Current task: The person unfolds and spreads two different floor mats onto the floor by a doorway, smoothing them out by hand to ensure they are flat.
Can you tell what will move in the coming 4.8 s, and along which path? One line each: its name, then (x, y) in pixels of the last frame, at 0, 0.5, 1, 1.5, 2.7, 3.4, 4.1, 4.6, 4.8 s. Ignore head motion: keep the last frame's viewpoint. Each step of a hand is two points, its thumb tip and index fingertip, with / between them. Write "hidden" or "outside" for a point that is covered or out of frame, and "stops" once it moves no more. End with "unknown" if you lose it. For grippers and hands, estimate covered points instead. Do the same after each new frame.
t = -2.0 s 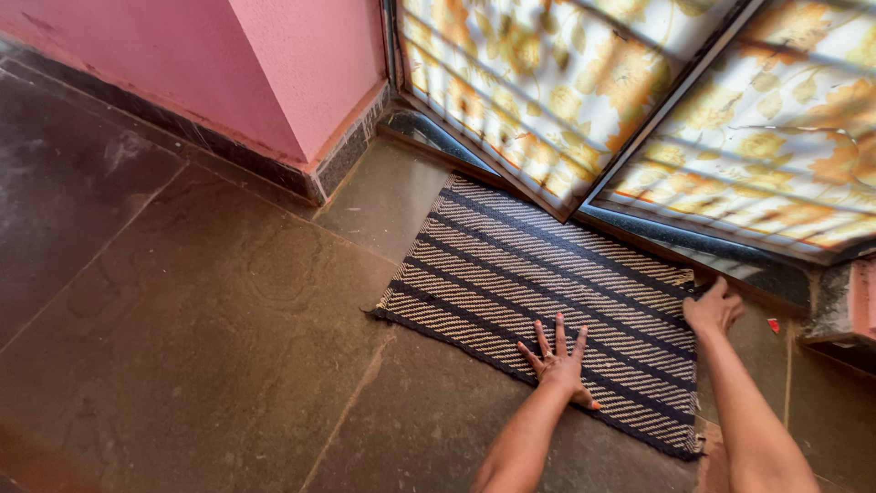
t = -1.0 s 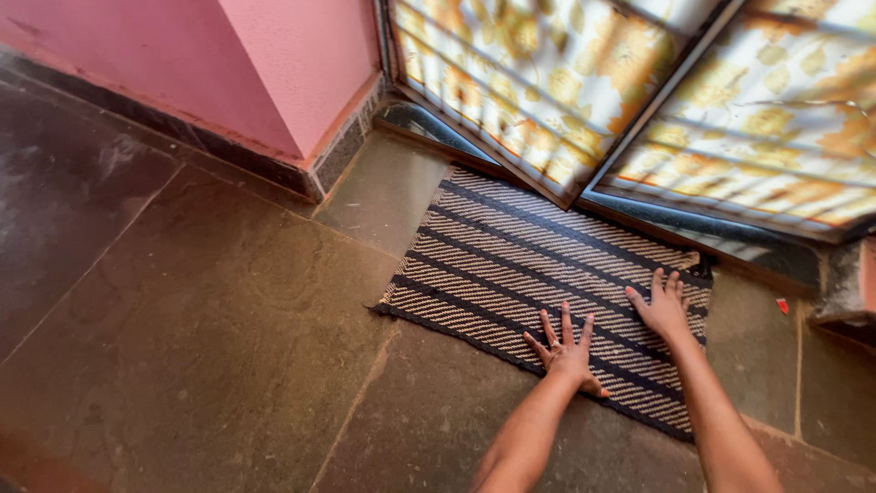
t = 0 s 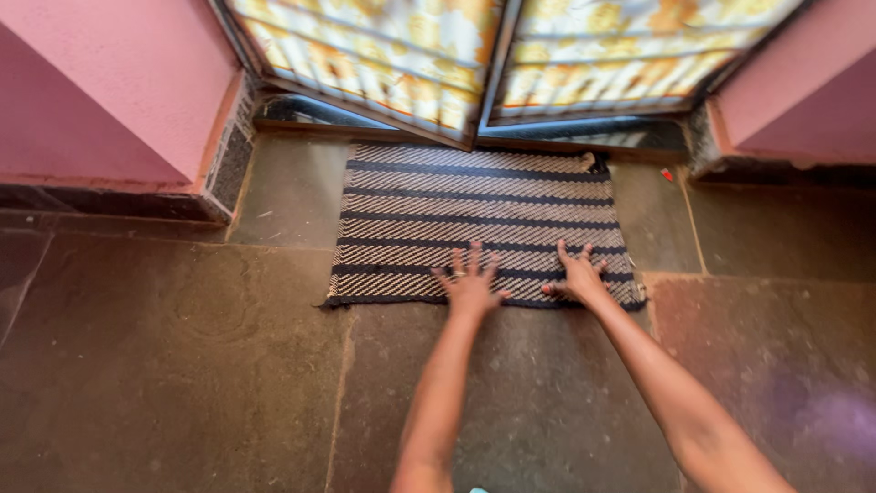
left hand: (509, 296)/(494, 255) (467, 306)/(463, 269) (464, 315)/(463, 278) (482, 322)/(474, 288) (545, 294)/(533, 270) (466, 317)/(448, 291) (475, 313)/(457, 285) (483, 314)/(465, 278) (483, 314)/(465, 276)
right hand: (540, 292)/(560, 240) (563, 305)/(577, 268) (571, 317)/(584, 280) (589, 337)/(596, 306) (680, 302)/(685, 280) (645, 300)/(644, 278) (659, 305)/(658, 284) (667, 295)/(678, 286) (664, 287)/(675, 279)

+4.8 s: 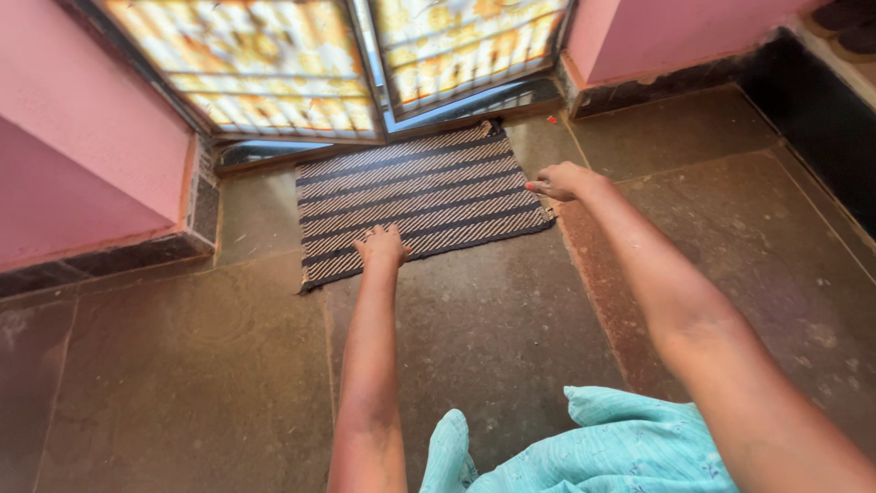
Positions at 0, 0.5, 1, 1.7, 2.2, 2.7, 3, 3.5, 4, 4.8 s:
left hand: (409, 250)/(390, 227) (416, 250)/(398, 229) (428, 248)/(412, 229) (453, 236)/(439, 215) (504, 208)/(492, 182) (517, 172)/(508, 140) (500, 195)/(485, 165) (539, 143)/(534, 104) (620, 91)/(623, 45) (806, 138)/(847, 87)
right hand: (525, 187)/(541, 183) (520, 181)/(543, 181) (561, 165)/(566, 163) (578, 168)/(589, 170) (560, 164)/(574, 159) (541, 165)/(548, 149) (572, 184)/(582, 150) (567, 179)/(586, 130) (617, 149)/(644, 112) (787, 179)/(831, 154)

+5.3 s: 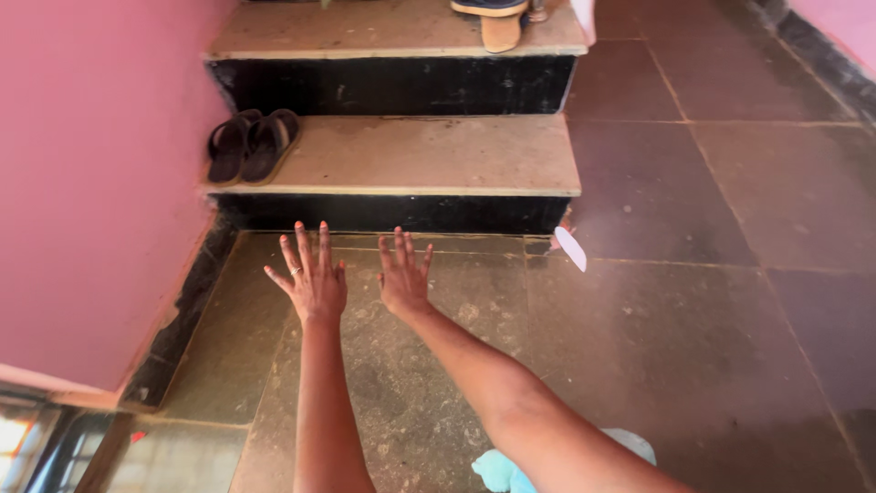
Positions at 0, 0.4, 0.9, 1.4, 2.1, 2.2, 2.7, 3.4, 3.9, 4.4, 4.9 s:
left hand: (340, 266)/(322, 225) (377, 250)/(369, 210) (376, 262)/(372, 225) (414, 267)/(413, 230) (496, 262)/(505, 226) (499, 263)/(509, 228) (489, 264)/(500, 229) (541, 186)/(575, 137) (583, 209)/(613, 160) (639, 227)/(669, 184) (661, 234)/(693, 198)
right hand: (379, 274)/(383, 236) (417, 258)/(424, 223) (407, 265)/(418, 232) (451, 254)/(468, 222) (560, 252)/(584, 222) (563, 250)/(590, 222) (537, 249)/(560, 219) (508, 264)/(534, 228) (594, 257)/(627, 229) (677, 275)/(720, 245) (710, 279)/(756, 253)

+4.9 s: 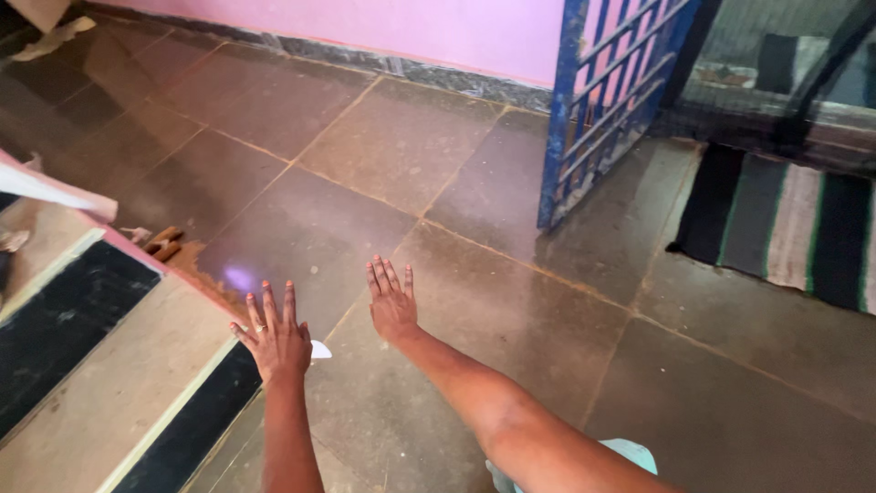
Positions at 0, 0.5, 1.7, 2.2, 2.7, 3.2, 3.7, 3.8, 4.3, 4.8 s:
left hand: (303, 325)/(287, 284) (343, 297)/(333, 256) (421, 275)/(424, 236) (459, 278)/(465, 240) (496, 267)/(509, 230) (569, 265)/(585, 226) (586, 270)/(607, 234) (591, 272)/(613, 235) (616, 268)/(640, 230) (738, 232)/(785, 198)
right hand: (373, 306)/(371, 265) (407, 276)/(411, 234) (460, 252)/(472, 212) (487, 243)/(503, 203) (557, 230)/(586, 188) (657, 229)/(702, 190) (676, 240)/(726, 209) (680, 239)/(730, 207) (723, 238)/(775, 204) (724, 249)/(765, 220)

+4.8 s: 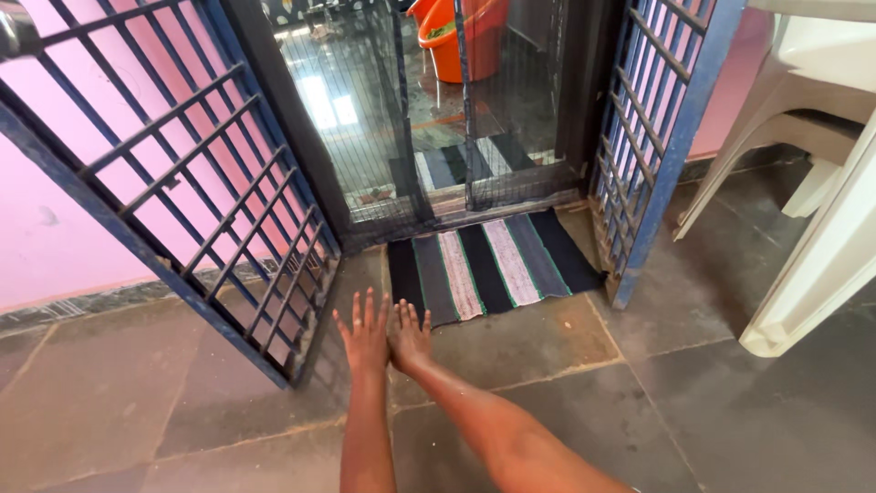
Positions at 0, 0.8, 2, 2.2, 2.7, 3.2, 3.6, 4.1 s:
left hand: (380, 327)/(385, 293) (436, 326)/(425, 291) (413, 331)/(403, 299) stops
right hand: (389, 339)/(399, 305) (479, 299)/(498, 269) (467, 305)/(479, 275) stops

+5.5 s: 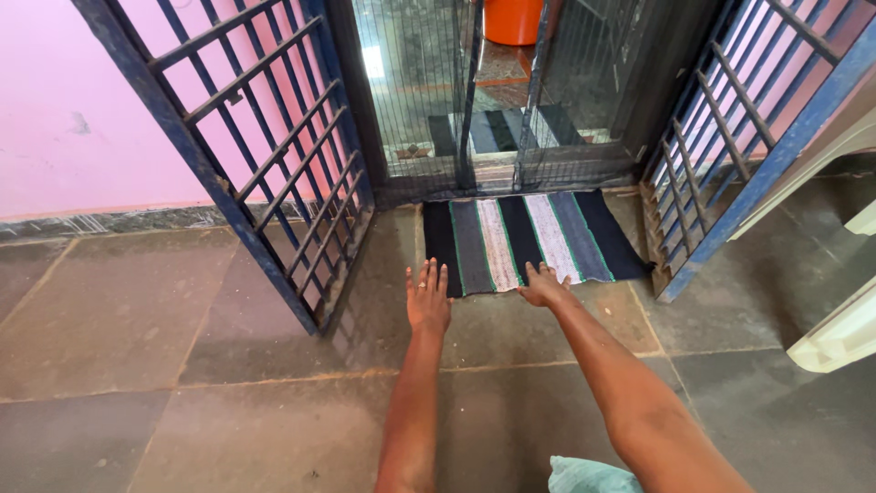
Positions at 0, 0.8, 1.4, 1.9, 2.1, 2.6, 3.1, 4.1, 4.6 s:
right hand: (515, 289)/(528, 261) (518, 288)/(531, 258) (518, 288)/(532, 257) (518, 287)/(531, 256) (518, 286)/(531, 255) (518, 285)/(532, 254) (517, 285)/(529, 255) (524, 286)/(537, 256) (542, 279)/(553, 250)

